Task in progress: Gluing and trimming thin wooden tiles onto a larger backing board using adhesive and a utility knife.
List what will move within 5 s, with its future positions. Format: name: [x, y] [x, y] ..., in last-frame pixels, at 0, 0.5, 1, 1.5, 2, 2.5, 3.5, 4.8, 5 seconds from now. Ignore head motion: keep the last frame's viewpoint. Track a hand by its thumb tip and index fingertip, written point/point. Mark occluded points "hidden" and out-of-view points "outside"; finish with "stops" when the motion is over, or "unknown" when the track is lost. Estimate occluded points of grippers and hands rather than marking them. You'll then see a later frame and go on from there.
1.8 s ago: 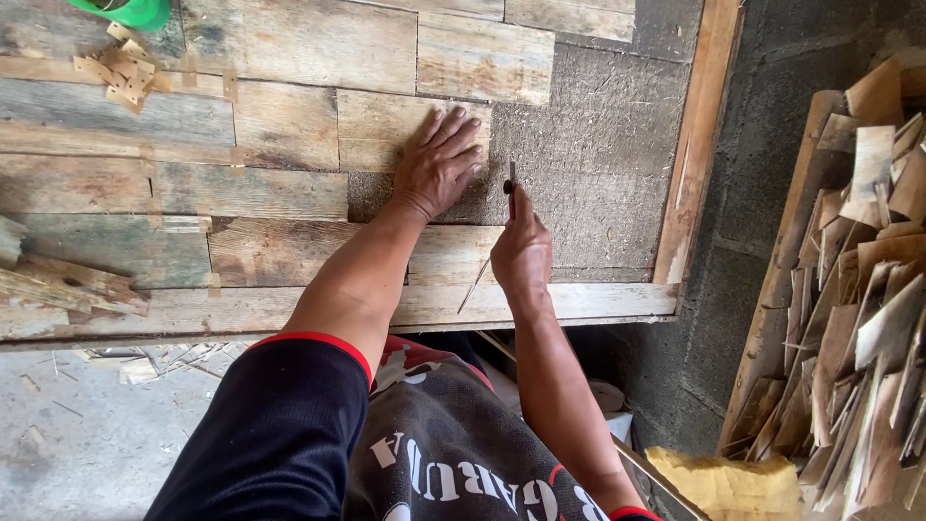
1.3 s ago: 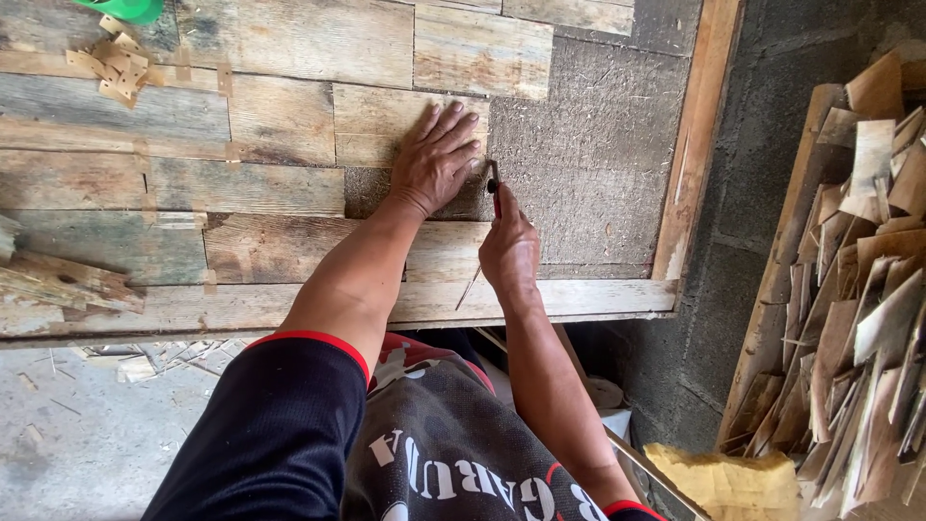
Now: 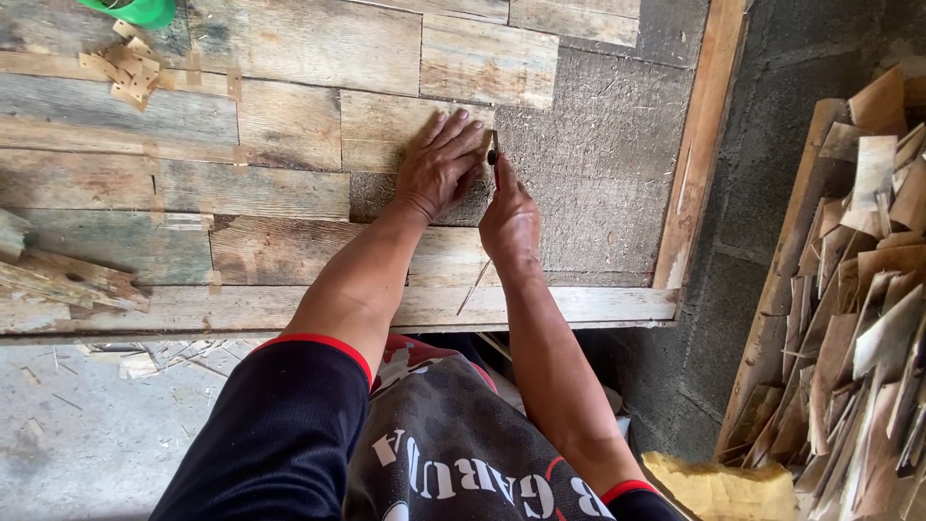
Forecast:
red utility knife: [495, 159] [536, 193] [609, 198] [616, 229] [616, 229] [616, 229] [616, 229] [601, 219] [596, 219]
thin wood sliver: [472, 288] [472, 288] [472, 288] [472, 288] hidden hidden [593, 317] [630, 216] [630, 216]
left hand: [483, 165]/[486, 149] [484, 168]/[482, 157] [488, 181]/[482, 141] [398, 195]/[387, 167] [388, 320]/[376, 295] [418, 337]/[406, 291] [413, 325]/[406, 285] [274, 365]/[242, 352] [209, 361]/[182, 359]
right hand: [505, 193]/[506, 156] [534, 216]/[536, 179] [599, 253]/[619, 202] [516, 256]/[508, 254] [494, 263]/[472, 261] [571, 272]/[574, 265] [532, 284]/[535, 282] [595, 247]/[613, 242] [589, 238]/[602, 244]

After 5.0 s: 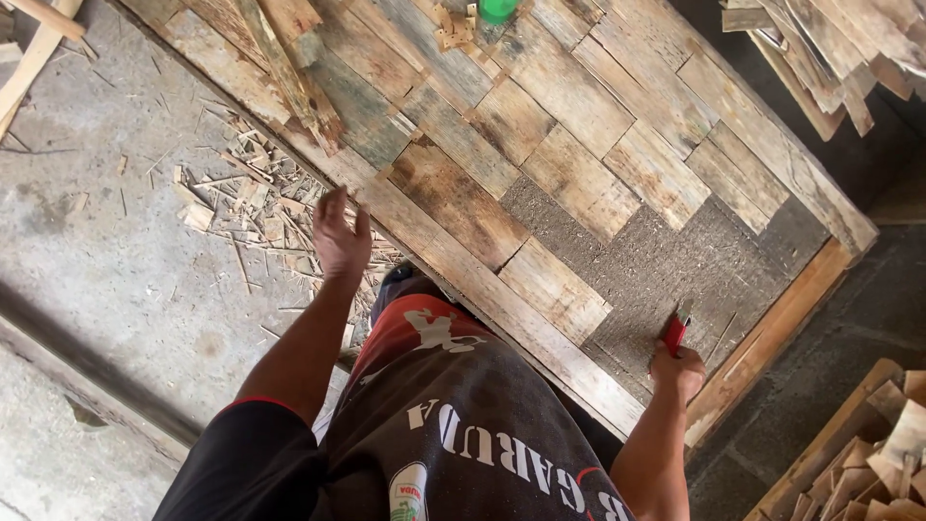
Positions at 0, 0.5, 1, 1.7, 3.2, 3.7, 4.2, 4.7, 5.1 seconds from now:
red utility knife: [676, 330] [667, 318] [598, 265] [557, 233] [537, 228] [542, 231] stops
long weathered wood veneer strip: [282, 65] [272, 32] [260, 5] outside stops
left hand: [367, 198]/[348, 181] [331, 103]/[280, 89] [305, 85]/[262, 71] [293, 48]/[260, 38] [289, 29]/[265, 13] outside outside outside outside
right hand: [661, 341]/[667, 352] [645, 331]/[651, 343] [578, 287]/[589, 291] [541, 256]/[551, 256] [523, 252]/[534, 253] [525, 254]/[537, 255] [529, 261]/[541, 262] [530, 261]/[540, 262] [531, 255]/[538, 255]

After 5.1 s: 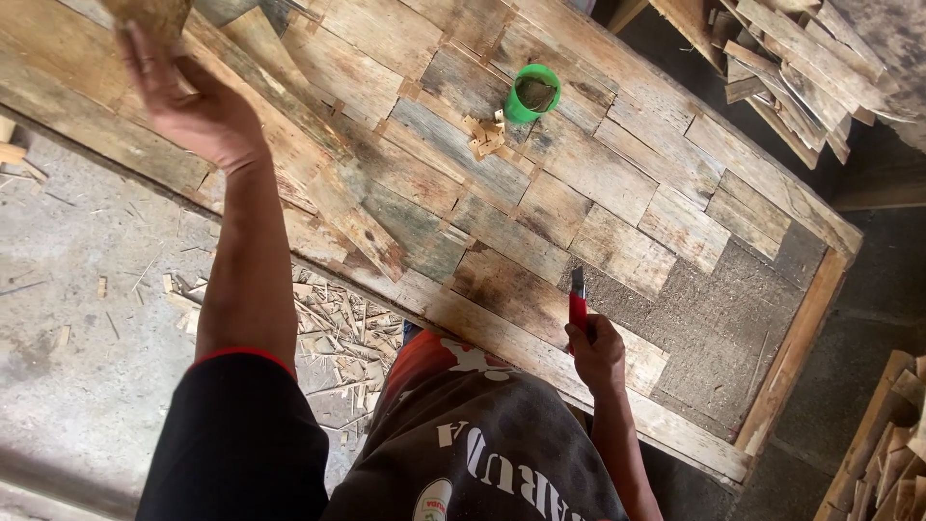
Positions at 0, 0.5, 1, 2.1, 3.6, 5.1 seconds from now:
red utility knife: [577, 301] [647, 305] [729, 360] [738, 437] [773, 414] [716, 398]
rectangular pale wood veneer sheet: [149, 17] [388, 107] [613, 266] [674, 414] [749, 366] [723, 345]
left hand: [170, 45]/[145, 11] [286, 165]/[273, 163] [505, 259]/[501, 252] [610, 425]/[623, 408] [684, 370]/[692, 358] [657, 379]/[670, 382]
right hand: [570, 326]/[575, 323] [613, 314]/[618, 316] [709, 344]/[715, 325] [713, 418]/[701, 396] [762, 401]/[776, 399] [701, 400]/[701, 397]

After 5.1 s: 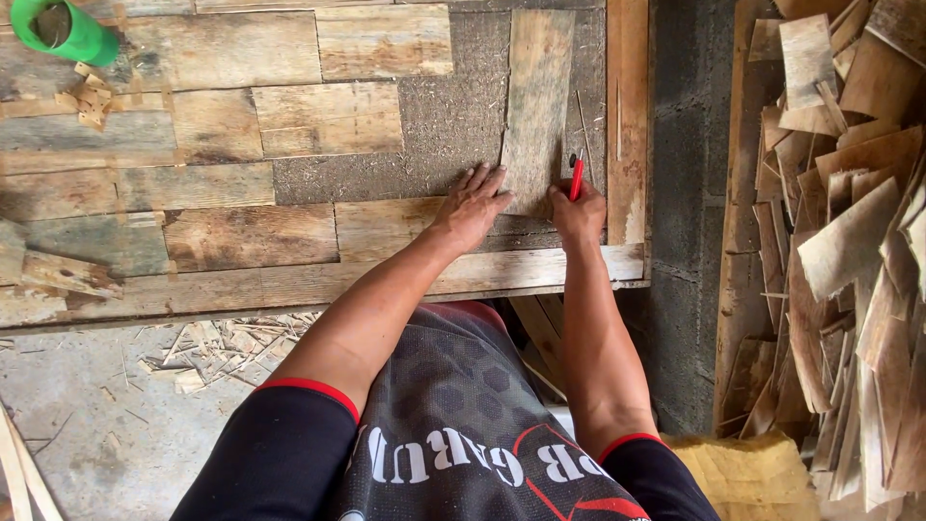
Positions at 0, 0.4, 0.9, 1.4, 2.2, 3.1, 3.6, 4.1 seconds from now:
red utility knife: [576, 177] [599, 183] [591, 168] [649, 187] [558, 55] [553, 39] [551, 43] [557, 50]
thin wood sliver: [583, 127] [583, 127] [576, 128] [656, 132] hidden hidden hidden hidden
left hand: [485, 207]/[512, 197] [492, 210]/[504, 203] [500, 211]/[531, 198] [501, 199]/[541, 177] [514, 174]/[543, 145] [521, 203]/[541, 146] stops
right hand: [556, 192]/[560, 187] [579, 196]/[579, 184] [591, 189]/[596, 196] [640, 194]/[650, 193] [572, 86]/[569, 48] [576, 82]/[569, 44] [574, 83]/[565, 51] [572, 93]/[565, 58]

